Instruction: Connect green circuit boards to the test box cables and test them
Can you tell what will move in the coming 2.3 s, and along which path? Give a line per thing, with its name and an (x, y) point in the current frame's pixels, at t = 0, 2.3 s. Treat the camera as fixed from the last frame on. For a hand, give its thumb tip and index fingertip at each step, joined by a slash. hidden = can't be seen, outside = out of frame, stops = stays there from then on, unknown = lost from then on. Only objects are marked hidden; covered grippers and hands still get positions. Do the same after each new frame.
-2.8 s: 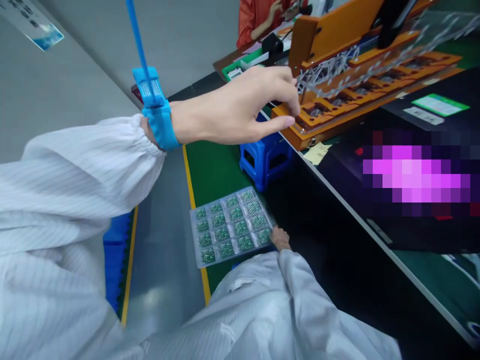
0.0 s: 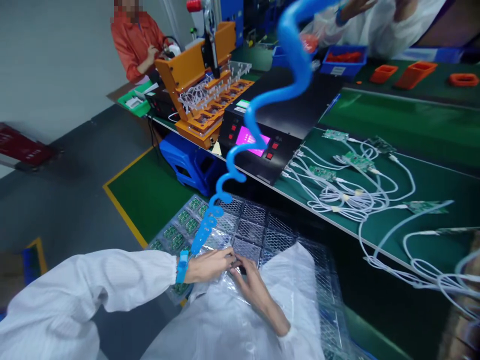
right hand: (233, 268)/(233, 254) (305, 299)/(296, 269)

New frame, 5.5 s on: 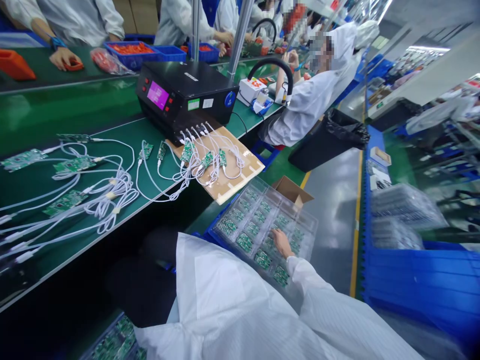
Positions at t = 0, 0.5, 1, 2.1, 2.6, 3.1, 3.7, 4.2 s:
clear tray of green circuit boards: (119, 343) (119, 343) (119, 343) (119, 343) (119, 343) (119, 343) (119, 343) (131, 358)

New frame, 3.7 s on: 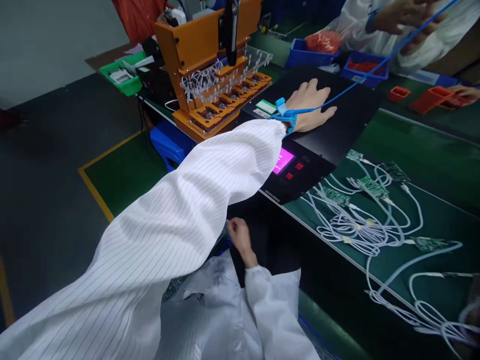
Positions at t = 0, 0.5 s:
clear tray of green circuit boards: (175, 287) (207, 238)
right hand: (241, 224)/(240, 231) (202, 231)/(205, 230)

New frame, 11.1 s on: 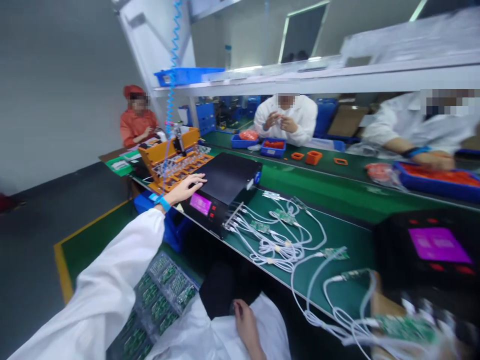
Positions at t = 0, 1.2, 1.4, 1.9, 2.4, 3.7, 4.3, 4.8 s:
green circuit board: (283, 216) (289, 209) (289, 208) (291, 208) (291, 200) (326, 195) hidden hidden
green circuit board: (261, 227) (261, 227) (261, 227) (261, 227) (261, 227) (261, 227) (266, 224) (279, 219)
bundle of white test cables: (276, 250) (279, 252) (278, 252) (278, 253) (283, 255) (287, 256) (278, 256) (274, 251)
left hand: (203, 185)/(206, 184) (278, 210)/(276, 218) (276, 205)/(277, 217) (276, 211)/(277, 221) (280, 202)/(282, 206) (291, 217)/(291, 229) (273, 239)/(277, 242) (263, 216)/(261, 222)
right hand: (234, 303)/(230, 304) (283, 208)/(281, 203) (282, 213)/(279, 204) (289, 203)/(290, 201) (269, 187)/(276, 190) (302, 167)/(318, 187) (266, 227)/(265, 226) (279, 220)/(278, 222)

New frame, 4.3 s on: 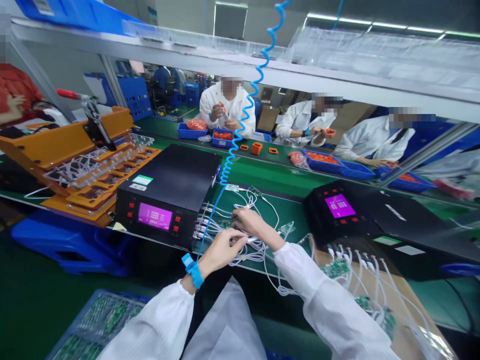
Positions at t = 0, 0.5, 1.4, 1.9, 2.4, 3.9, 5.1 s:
green circuit board: (235, 220) (251, 214) (253, 203) (249, 200) (283, 189) hidden hidden
green circuit board: (253, 191) (253, 191) hidden hidden hidden (264, 190) (280, 183)
left hand: (251, 238)/(253, 239) (236, 215)/(233, 221) (249, 219)/(251, 228) (252, 209)/(253, 220) (243, 207)/(245, 205) (262, 193)/(263, 199) (249, 191)/(251, 199)
right hand: (235, 222)/(234, 222) (249, 215)/(249, 217) (252, 191)/(256, 198) (248, 189)/(258, 198) (283, 181)/(287, 178) (262, 190)/(262, 189) (284, 171)/(285, 176)

